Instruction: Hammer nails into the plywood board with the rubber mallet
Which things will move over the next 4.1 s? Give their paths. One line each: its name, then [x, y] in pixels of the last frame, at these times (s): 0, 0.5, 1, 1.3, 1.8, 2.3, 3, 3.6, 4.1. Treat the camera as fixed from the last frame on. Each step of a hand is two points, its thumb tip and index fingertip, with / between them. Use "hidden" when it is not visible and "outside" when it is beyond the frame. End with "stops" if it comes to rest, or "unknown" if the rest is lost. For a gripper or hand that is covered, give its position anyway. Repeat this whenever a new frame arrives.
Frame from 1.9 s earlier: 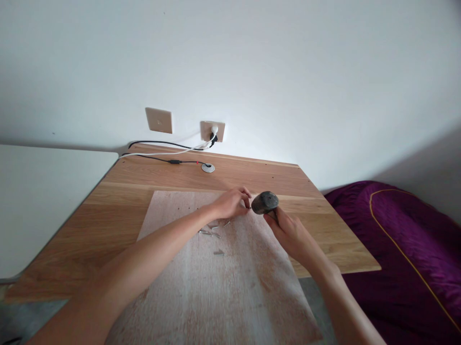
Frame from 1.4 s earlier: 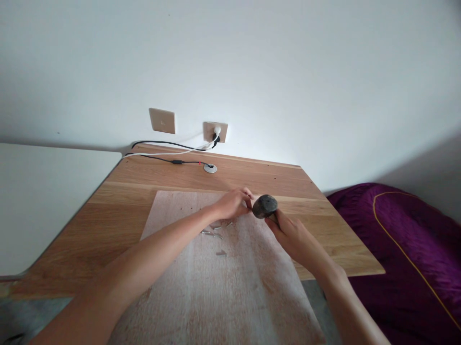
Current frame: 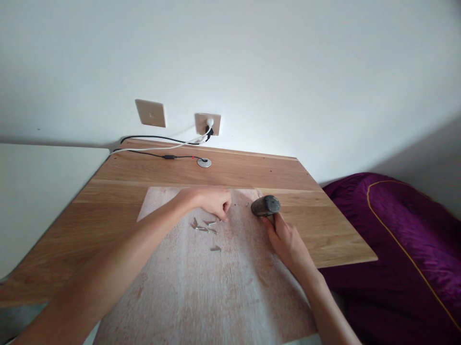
small metal nail: [224, 219] [234, 199] [235, 200] [234, 201] [234, 201] [235, 202] [235, 203] [236, 199] [239, 197]
left hand: [223, 220]/[220, 217] [230, 200]/[231, 203] [230, 201]/[232, 205] [230, 201]/[232, 206] [229, 201]/[232, 206] [228, 201]/[230, 207] [229, 201]/[229, 206] [232, 199]/[234, 203] [236, 198]/[244, 201]

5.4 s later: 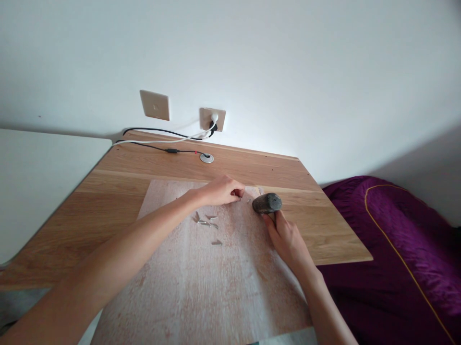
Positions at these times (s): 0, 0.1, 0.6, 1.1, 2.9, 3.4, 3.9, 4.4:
dark grey rubber mallet: [267, 205] [267, 205] [267, 206] [267, 206] [259, 195] [252, 197] [259, 190] [249, 194]
right hand: [268, 216]/[266, 217] [267, 216]/[266, 218] [267, 216]/[265, 218] [267, 216]/[265, 218] [263, 208]/[258, 209] [255, 209]/[249, 208] [259, 202]/[255, 203] [253, 205]/[249, 206]

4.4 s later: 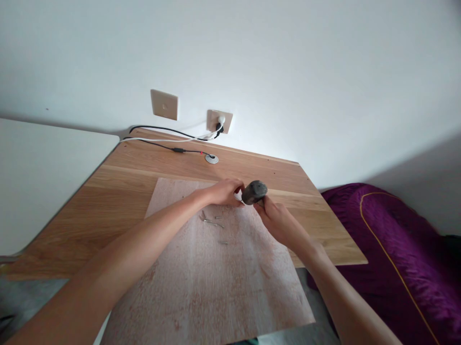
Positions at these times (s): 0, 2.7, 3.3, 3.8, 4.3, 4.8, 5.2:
dark grey rubber mallet: [255, 195] [261, 215] stops
left hand: [242, 206]/[242, 197] [217, 219]/[222, 220] [228, 194]/[237, 195] [226, 199]/[237, 204] [230, 202]/[237, 200] [233, 203]/[232, 199] [229, 200]/[231, 200]
right hand: [259, 205]/[254, 207] [262, 225]/[259, 227] stops

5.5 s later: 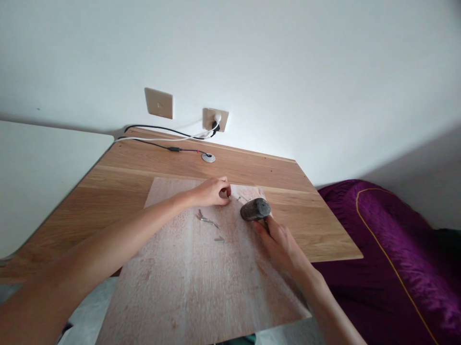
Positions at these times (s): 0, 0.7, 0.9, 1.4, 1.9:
dark grey rubber mallet: [256, 212] [249, 189] [249, 190] [250, 188] [246, 192]
right hand: [257, 222]/[257, 227] [250, 200]/[249, 203] [249, 201]/[248, 205] [249, 199]/[249, 203] [246, 203]/[246, 207]

